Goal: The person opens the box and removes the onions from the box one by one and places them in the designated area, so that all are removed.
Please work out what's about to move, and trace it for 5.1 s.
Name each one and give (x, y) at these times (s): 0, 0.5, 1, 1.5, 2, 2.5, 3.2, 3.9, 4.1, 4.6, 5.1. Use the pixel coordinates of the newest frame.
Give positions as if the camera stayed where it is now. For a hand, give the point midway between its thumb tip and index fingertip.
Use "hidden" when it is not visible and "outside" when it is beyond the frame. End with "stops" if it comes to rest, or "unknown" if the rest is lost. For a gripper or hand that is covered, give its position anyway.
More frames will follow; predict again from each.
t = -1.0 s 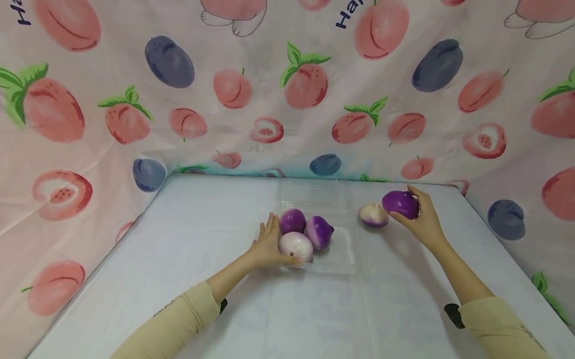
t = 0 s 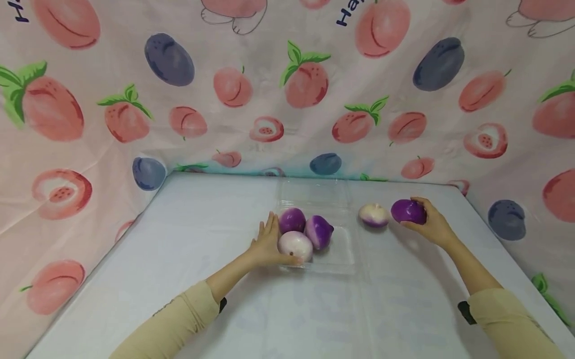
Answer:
right hand: (409, 210) (408, 212) (406, 214) (404, 214) (408, 206) (388, 203) (342, 220) (327, 227) (325, 229) (324, 229) (323, 223)

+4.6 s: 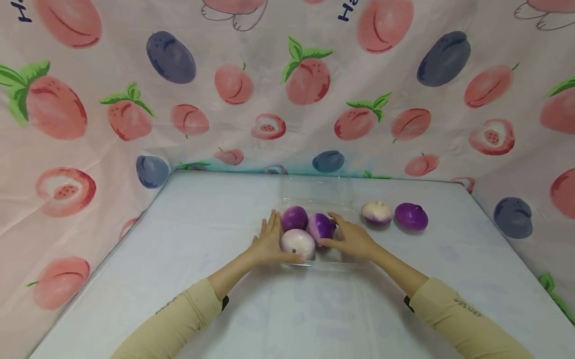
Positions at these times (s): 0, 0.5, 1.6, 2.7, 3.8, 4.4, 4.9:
purple onion: (322, 228) (324, 224) (338, 225) (354, 223) (396, 214) (422, 215) (440, 212)
right hand: (326, 226) (325, 221) (339, 223) (355, 221) (398, 213) (424, 211) (442, 209)

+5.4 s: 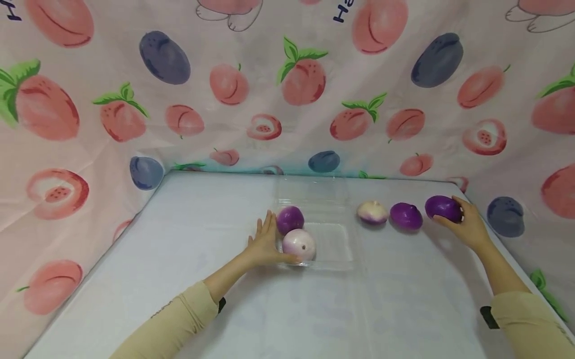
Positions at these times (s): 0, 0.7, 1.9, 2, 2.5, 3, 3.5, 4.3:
purple onion: (444, 209) (439, 211) (435, 216) (435, 216) (438, 220) stops
right hand: (445, 205) (442, 208) (438, 214) (437, 214) (435, 208) (429, 202) (393, 206) (327, 222)

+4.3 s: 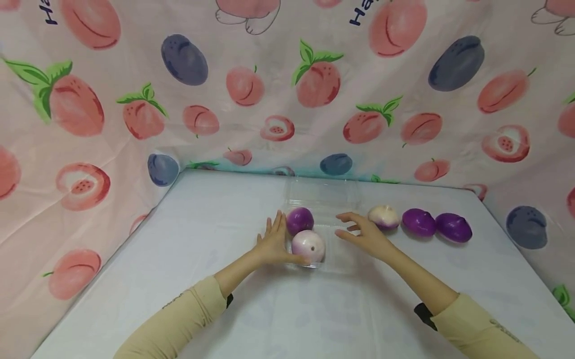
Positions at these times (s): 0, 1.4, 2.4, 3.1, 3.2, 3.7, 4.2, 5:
pale lilac and white onion: (308, 246) (308, 246) (309, 246) (317, 241) (319, 240) (328, 239) (338, 235) (353, 240)
right hand: (337, 224) (315, 235) (313, 239) (320, 232) (322, 231) (333, 232) (341, 234) (356, 232)

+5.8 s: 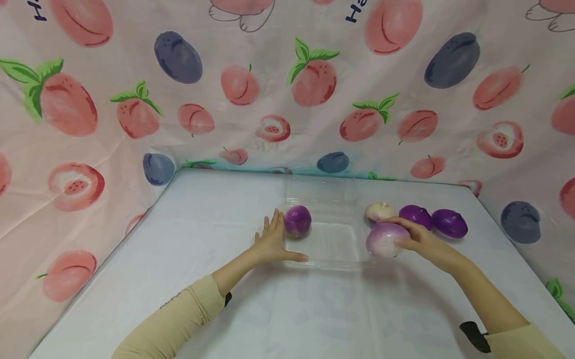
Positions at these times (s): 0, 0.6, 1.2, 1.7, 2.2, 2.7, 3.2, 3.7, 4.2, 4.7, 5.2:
right hand: (390, 230) (395, 242) (396, 241) (395, 240) (387, 245) (387, 247) (385, 243) (377, 228) (358, 216) (340, 210) (321, 208)

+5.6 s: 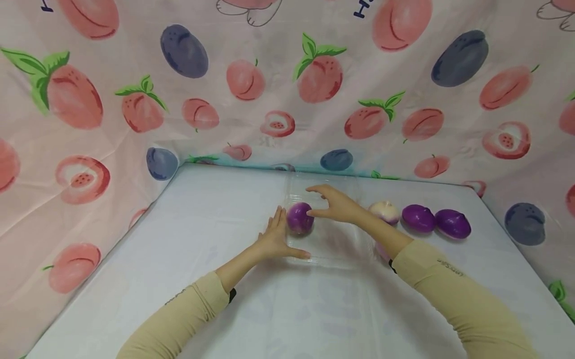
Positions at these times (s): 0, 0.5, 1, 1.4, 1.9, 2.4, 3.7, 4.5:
small purple and cream onion: (300, 218) (300, 218) (299, 217) (299, 218) (302, 219) (311, 216) (351, 212) (391, 214)
right hand: (309, 202) (299, 205) (296, 215) (295, 220) (297, 219) (308, 217) (353, 214) (392, 213)

